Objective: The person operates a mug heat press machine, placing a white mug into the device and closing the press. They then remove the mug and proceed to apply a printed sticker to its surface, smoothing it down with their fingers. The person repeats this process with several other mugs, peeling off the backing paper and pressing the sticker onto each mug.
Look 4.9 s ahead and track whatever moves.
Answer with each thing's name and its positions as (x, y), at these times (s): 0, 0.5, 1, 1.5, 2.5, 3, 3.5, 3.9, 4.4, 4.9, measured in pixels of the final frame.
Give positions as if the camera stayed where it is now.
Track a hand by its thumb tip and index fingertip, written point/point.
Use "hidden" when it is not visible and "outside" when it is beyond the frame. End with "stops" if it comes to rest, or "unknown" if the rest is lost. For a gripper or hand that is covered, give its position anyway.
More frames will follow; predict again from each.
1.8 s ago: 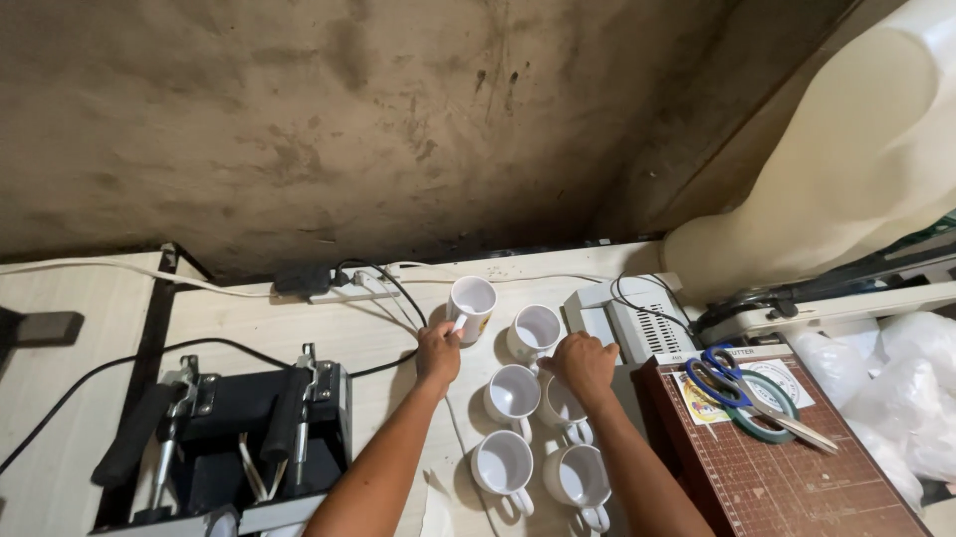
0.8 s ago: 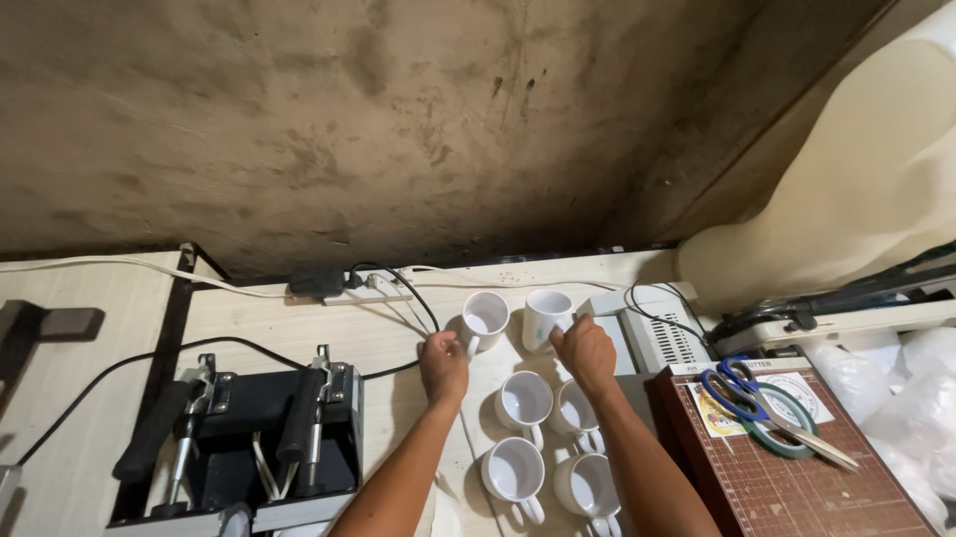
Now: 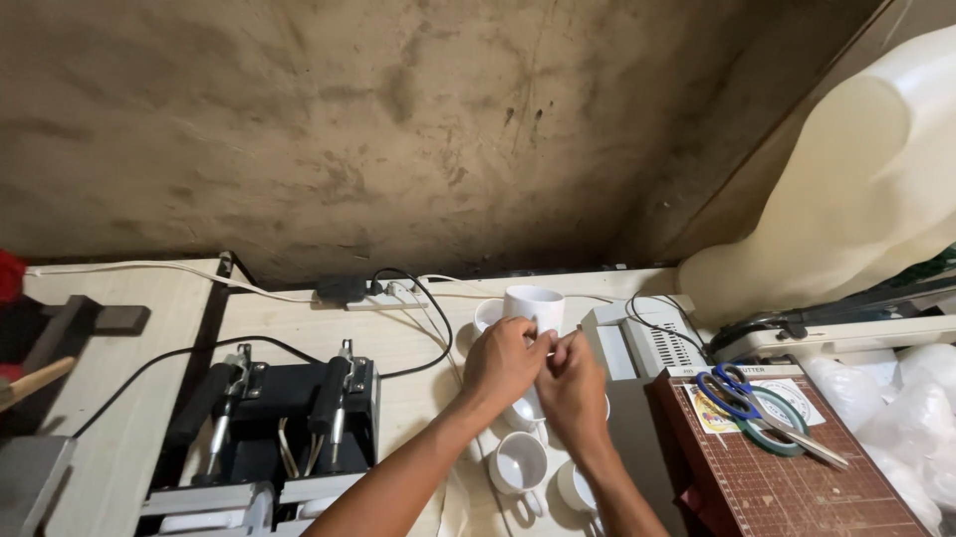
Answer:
white mug with yellow print: (533, 313) (490, 335) (499, 368) (501, 366) (505, 371) (506, 366) (513, 374) (523, 372) (494, 393) (500, 380)
transfer paper strip with green tape: (538, 322) (495, 371) (503, 419) (507, 422) (513, 434) (518, 430) (527, 436) (518, 385) (548, 342) (566, 371)
left hand: (551, 331)/(537, 342) (489, 351)/(470, 342) (505, 369)/(475, 362) (511, 370)/(479, 363) (512, 368)/(481, 362) (492, 345)/(463, 339) (505, 355)/(475, 342) (506, 380)/(498, 362) (502, 418)/(487, 400) (505, 416)/(492, 394)
right hand: (539, 353)/(563, 366) (497, 482)/(521, 482) (509, 484)/(541, 486) (509, 479)/(539, 482) (552, 402)/(557, 388) (564, 426)/(563, 415) (560, 398)/(552, 384) (560, 350)/(556, 343) (592, 283)/(586, 265) (557, 360)/(550, 354)

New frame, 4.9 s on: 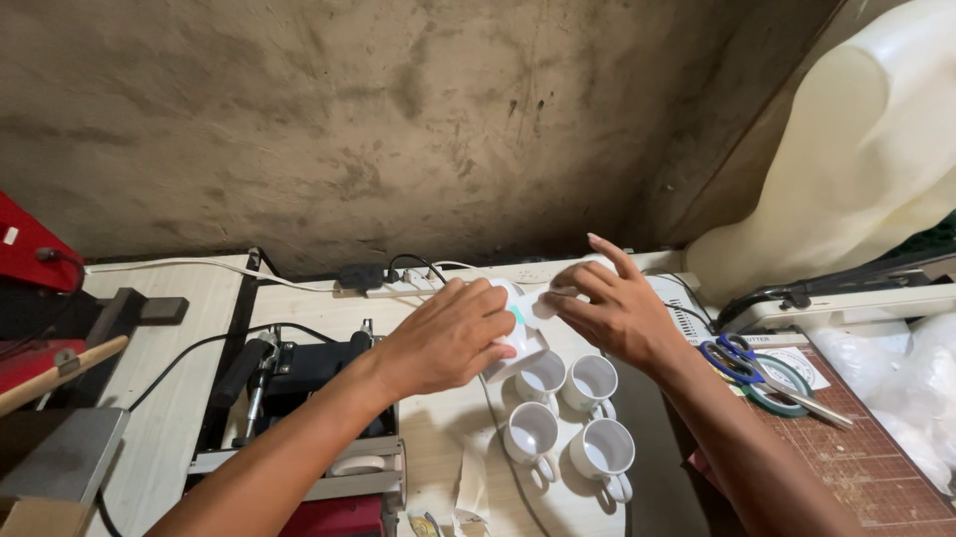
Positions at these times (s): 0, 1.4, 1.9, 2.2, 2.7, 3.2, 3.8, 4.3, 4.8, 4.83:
white mug with yellow print: (509, 328) (517, 273) (512, 286) (508, 286) (507, 284) (513, 297) (511, 293) (519, 268) (564, 271) (565, 272)
transfer paper strip with green tape: (560, 294) (539, 350) (597, 331) (599, 338) (486, 421) (411, 495) (407, 518) stops
left hand: (514, 354)/(502, 335) (486, 263)/(479, 275) (496, 281)/(485, 285) (484, 270)/(476, 284) (483, 266)/(477, 281) (498, 291)/(495, 298) (521, 315)/(512, 309) (548, 303)/(540, 288) (574, 302)/(567, 275) (572, 306)/(566, 276)
right hand: (560, 312)/(553, 305) (529, 376)/(558, 366) (616, 327)/(619, 331) (620, 342)/(621, 360) (488, 430)/(497, 407) (424, 533)/(441, 474) (530, 311)/(527, 326) (549, 275)/(551, 295) (572, 272)/(571, 293) (571, 274)/(572, 295)

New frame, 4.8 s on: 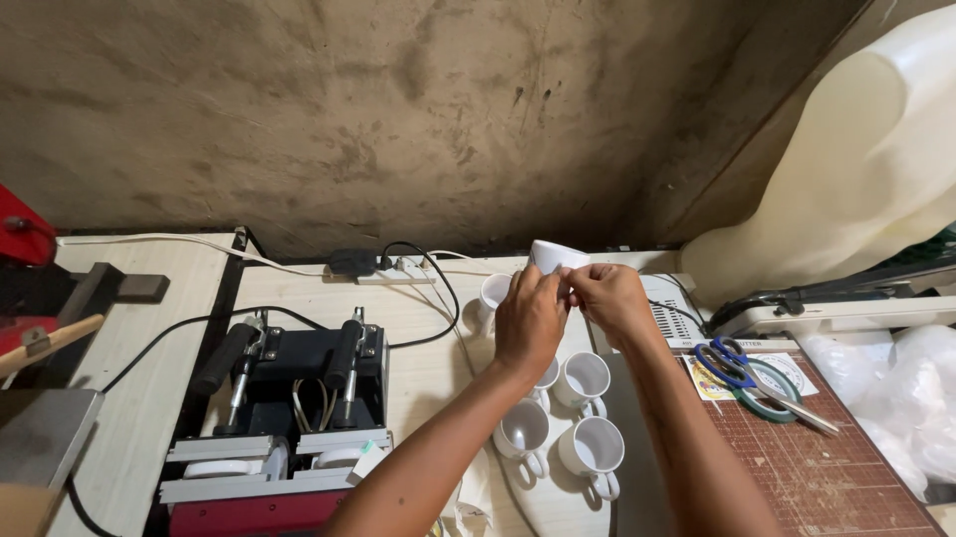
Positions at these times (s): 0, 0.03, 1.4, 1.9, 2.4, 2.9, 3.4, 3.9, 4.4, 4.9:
white mug with yellow print: (557, 265) (557, 267) (539, 298) stops
white mug wrapped in taped paper: (547, 374) (547, 374) (547, 374) (547, 374) (547, 374) (547, 374) (547, 374) (547, 374) (547, 374) (514, 355)
transfer paper strip with green tape: (369, 462) (369, 462) (367, 473) (382, 484) (444, 441) (484, 526) outside stops
left hand: (567, 297)/(561, 270) (565, 301)/(560, 271) (398, 522)/(400, 499) (416, 503)/(415, 507) (420, 453)/(412, 446) (453, 527)/(461, 520) (475, 454)/(466, 440) (474, 450)/(463, 436) (466, 453)/(457, 438) (464, 450)/(452, 441)
right hand: (565, 267)/(564, 288) (564, 269)/(564, 290) (553, 318)/(556, 324) (572, 312)/(573, 319) (556, 348)/(556, 353) (550, 372)/(553, 369) (605, 381)/(613, 382) (604, 392)/(614, 400) (544, 395)/(557, 404) (543, 386)/(560, 390)

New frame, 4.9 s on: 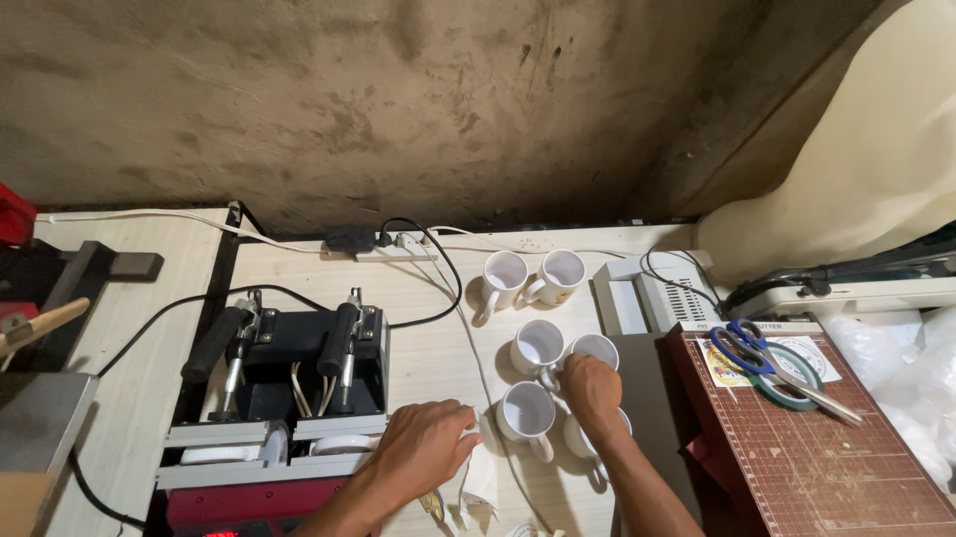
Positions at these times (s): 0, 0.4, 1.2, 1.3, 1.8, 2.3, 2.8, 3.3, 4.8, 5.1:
white mug wrapped in taped paper: (536, 348) (523, 333) (510, 331) (504, 332) (492, 319) (484, 327) (495, 332) (499, 329) (470, 334) (468, 336)
left hand: (477, 440)/(465, 430) (481, 437)/(466, 434) (510, 362)/(498, 363) (518, 364)/(500, 358) (503, 341)/(495, 347) (480, 314)/(467, 307) (486, 317)/(474, 305) (494, 318)/(482, 306) (455, 318)/(450, 305) (462, 323)/(453, 313)
right hand: (557, 371)/(575, 375) (543, 351)/(561, 355) (520, 337)/(537, 341) (513, 336)/(530, 341) (495, 324)/(523, 325) (526, 375)/(550, 392) (530, 408)/(552, 412) (520, 402)/(548, 408) (532, 418)/(552, 419) (542, 413)/(561, 418)

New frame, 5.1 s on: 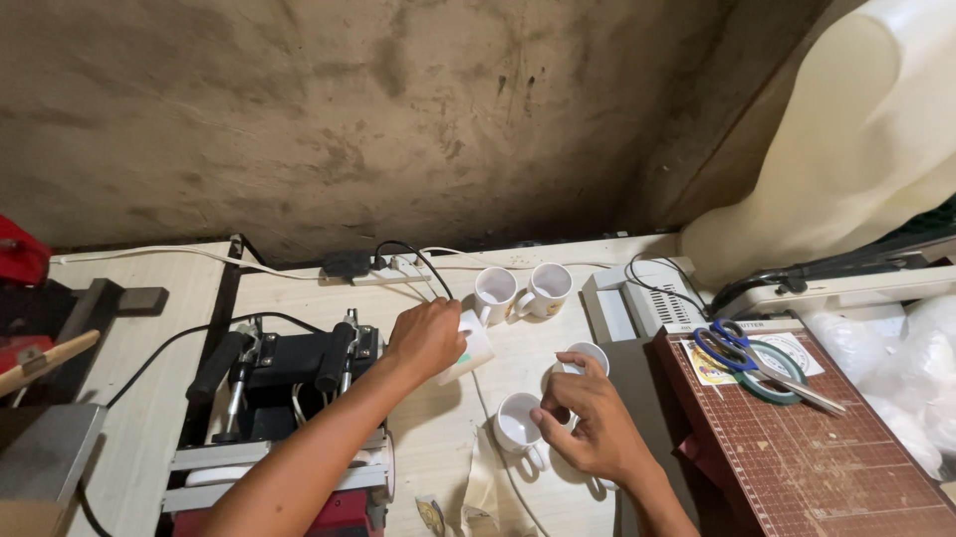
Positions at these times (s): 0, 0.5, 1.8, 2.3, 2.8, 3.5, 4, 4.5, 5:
white mug wrapped in taped paper: (465, 346) (483, 348) (500, 351) (488, 351) (499, 358) (500, 361) (489, 356) (490, 356) (498, 351)
transfer paper strip with green tape: (468, 359) (486, 361) (504, 363) (490, 368) (503, 373) (504, 373) (495, 371) (496, 371) (504, 366)
left hand: (460, 335)/(451, 325) (477, 337)/(474, 322) (485, 337)/(482, 320) (481, 349)/(490, 315) (442, 281)/(436, 275) (490, 353)/(477, 341) (485, 347)/(467, 342) (491, 346)/(472, 344) (490, 343)/(477, 344)
right hand: (537, 416)/(556, 419) (498, 434)/(525, 440) (484, 445)/(509, 449) (502, 350)/(503, 322) (505, 350)/(505, 339) (499, 350)/(497, 336) (514, 442)/(535, 444) (503, 428)/(523, 431) (502, 442)/(524, 440)

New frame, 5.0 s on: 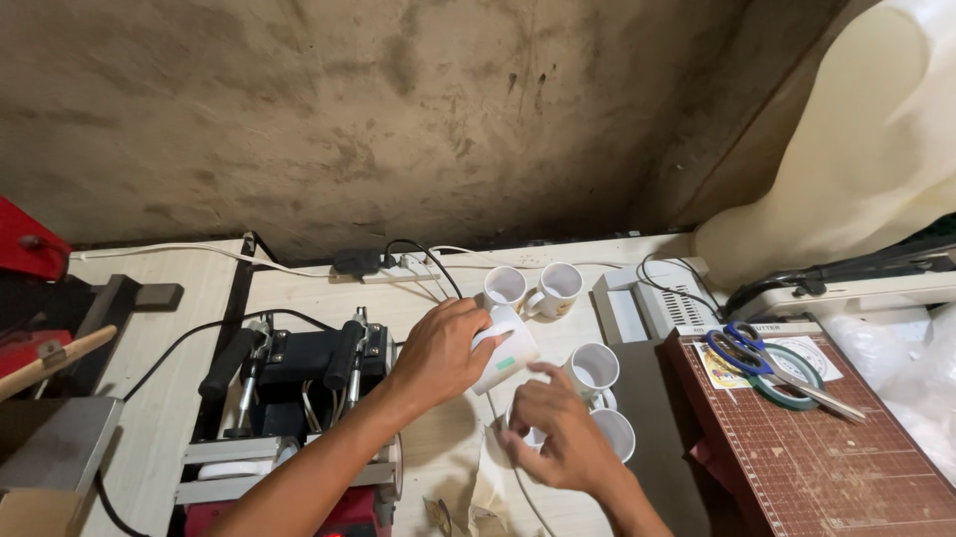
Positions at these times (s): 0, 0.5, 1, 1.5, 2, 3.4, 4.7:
white mug wrapped in taped paper: (502, 348) (496, 350) (502, 345) (468, 361) (477, 363) (491, 349) (484, 317)
transfer paper strip with green tape: (508, 362) (504, 364) (508, 359) (470, 375) (482, 378) (499, 361) (512, 345)
left hand: (494, 340)/(481, 340) (495, 342)/(481, 342) (497, 337)/(482, 332) (486, 347)/(471, 334) (486, 351)/(472, 341) (496, 331)/(492, 299) (469, 289)/(457, 282)
right hand: (506, 438)/(529, 437) (509, 422)/(527, 421) (488, 448)/(510, 448) (493, 459)/(519, 461) (486, 442)/(506, 448) (520, 393)/(524, 378) (545, 381)/(549, 374)

